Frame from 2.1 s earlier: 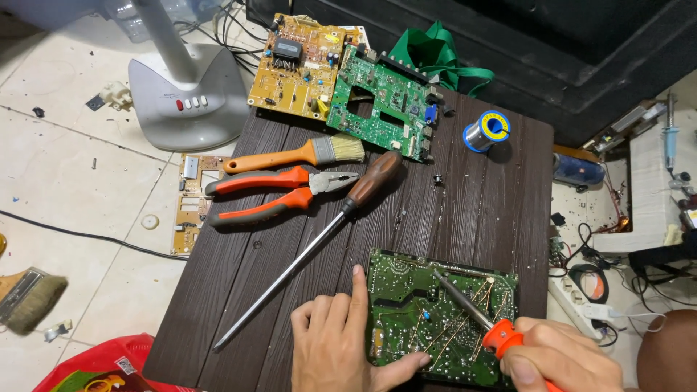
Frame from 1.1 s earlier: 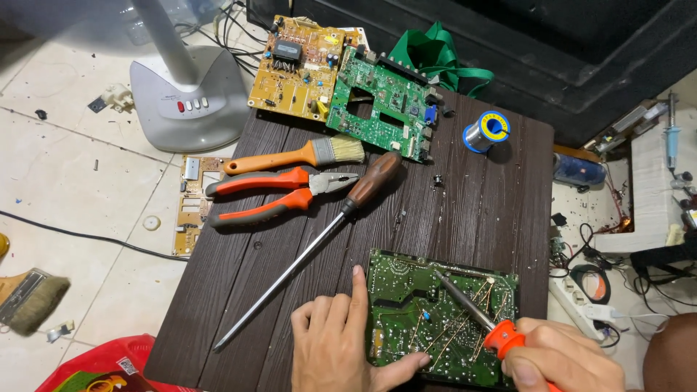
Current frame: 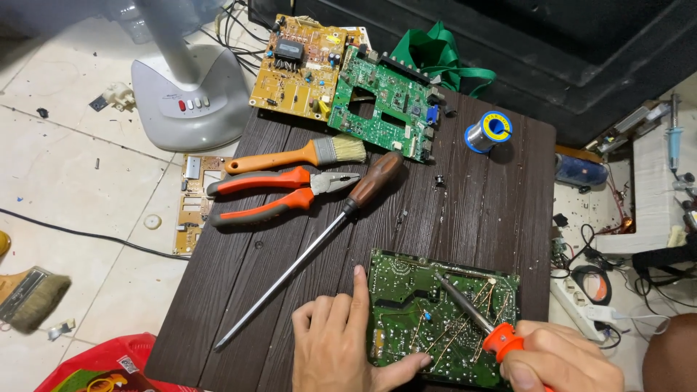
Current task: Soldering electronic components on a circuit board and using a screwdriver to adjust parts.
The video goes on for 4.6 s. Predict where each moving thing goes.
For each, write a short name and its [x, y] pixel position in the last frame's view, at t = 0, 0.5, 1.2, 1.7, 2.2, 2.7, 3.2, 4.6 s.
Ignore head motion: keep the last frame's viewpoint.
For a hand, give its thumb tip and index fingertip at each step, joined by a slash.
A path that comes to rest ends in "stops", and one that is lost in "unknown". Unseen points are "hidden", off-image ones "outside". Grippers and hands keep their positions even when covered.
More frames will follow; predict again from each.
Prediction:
soldering iron with orange handle: [502, 340] [502, 341] [514, 328] [511, 329] [509, 324] [590, 358] outside outside
left hand: [434, 355]/[358, 270] [433, 356]/[358, 271] [432, 354]/[356, 270] [433, 355]/[358, 270] [433, 352]/[357, 268] [444, 363]/[366, 273] [453, 380]/[385, 281] [394, 275]/[379, 274]
right hand: [512, 344]/[519, 389] [512, 348]/[515, 387] [540, 337]/[525, 355] [535, 335]/[525, 363] [533, 334]/[517, 351] [626, 391]/outside outside outside

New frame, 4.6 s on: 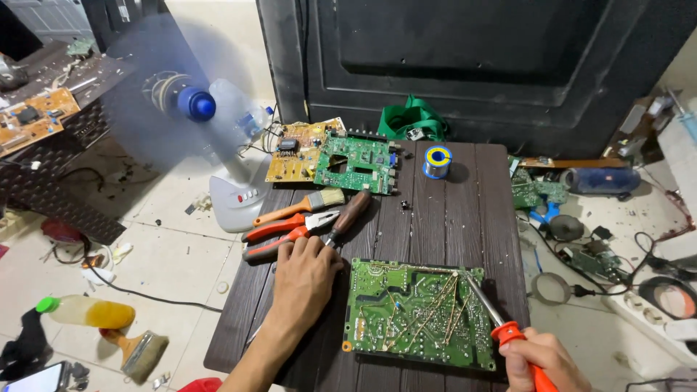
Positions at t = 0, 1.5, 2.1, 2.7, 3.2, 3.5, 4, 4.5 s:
soldering iron with orange handle: [506, 332] [431, 297] [431, 301] [424, 294] [410, 289] [412, 294] [409, 297] [405, 296]
left hand: [339, 260]/[332, 262] [330, 297]/[322, 297] [361, 337]/[332, 276] [362, 337]/[333, 277] [358, 333]/[333, 284] [357, 329]/[330, 278] [351, 322]/[333, 282] [345, 317]/[330, 287]
right hand: [516, 348]/[504, 345] [446, 289]/[445, 320] [444, 294]/[441, 327] [435, 291]/[436, 314] [412, 289]/[419, 316] [412, 293]/[425, 323] [405, 297]/[424, 323] [403, 292]/[423, 322]

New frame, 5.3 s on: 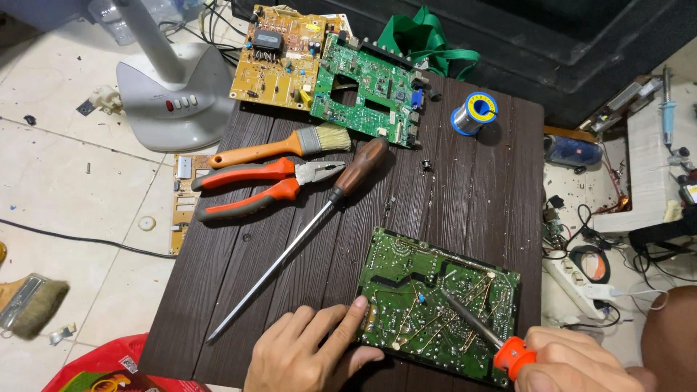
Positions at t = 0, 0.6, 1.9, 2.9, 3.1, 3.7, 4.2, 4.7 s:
soldering iron with orange handle: [512, 355] [518, 350] [516, 353] [515, 349] [514, 345] [512, 338] [512, 338] [523, 331]
right hand: [517, 353]/outside [527, 346]/outside [515, 351]/[537, 389] [530, 348]/[535, 391] [529, 346]/[524, 385] [532, 348]/[525, 379] [534, 348]/[524, 376] [552, 336]/[532, 362]

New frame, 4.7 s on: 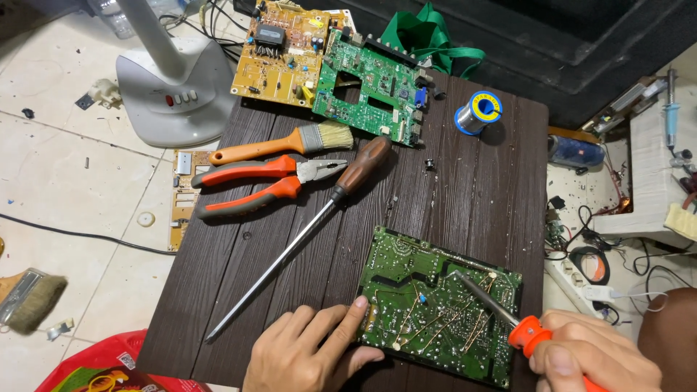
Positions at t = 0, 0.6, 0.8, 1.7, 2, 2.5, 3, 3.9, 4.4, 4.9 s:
soldering iron with orange handle: [527, 333] [518, 341] [525, 336] [522, 340] [526, 342] [526, 337] [520, 346] [520, 354] [518, 347] [520, 358]
right hand: [557, 339]/[536, 364] [540, 350]/[531, 381] [556, 339]/[535, 379] [544, 349]/[535, 380] [551, 351]/[537, 378] [554, 339]/[540, 381] [539, 352]/[532, 389] [534, 353]/outside [542, 355]/[533, 388] [527, 361]/outside

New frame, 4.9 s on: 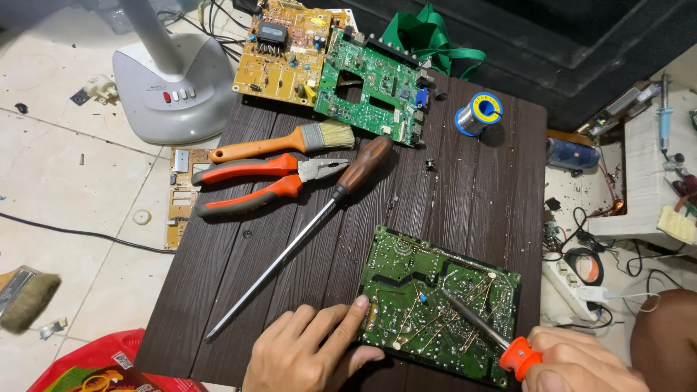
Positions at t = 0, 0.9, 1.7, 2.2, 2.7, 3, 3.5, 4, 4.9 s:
right hand: [526, 358]/[531, 391] [532, 354]/[533, 389] [531, 348]/[528, 391] [539, 356]/[529, 389] [537, 356]/outside [544, 351]/outside [538, 349]/outside [538, 350]/outside [504, 378]/[521, 389]

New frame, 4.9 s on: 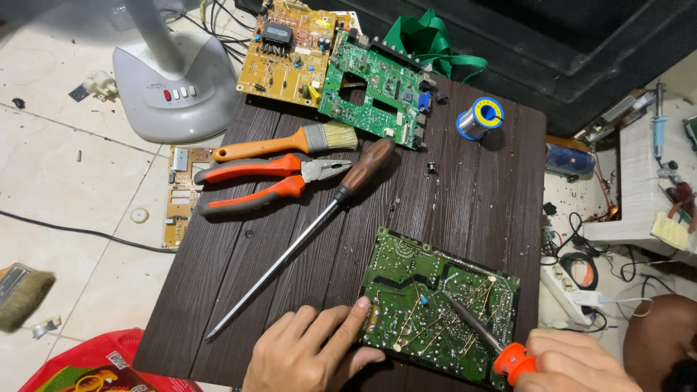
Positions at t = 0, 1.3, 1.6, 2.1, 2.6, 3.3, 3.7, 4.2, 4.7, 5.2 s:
soldering iron with orange handle: [513, 360] outside outside outside outside outside outside outside outside outside
circuit board with green solder side and tan component side: [439, 306] [503, 347] [521, 351] [517, 387] [497, 369] [500, 358] [483, 348] [479, 342] stops
left hand: [387, 345]/[366, 300] [457, 326]/[432, 332] [472, 346]/[456, 345] outside outside outside/[451, 350] outside/[441, 364] outside/[438, 362] outside/[439, 363] outside/[440, 364]
right hand: [504, 377]/[520, 388] outside outside outside outside outside outside outside outside outside

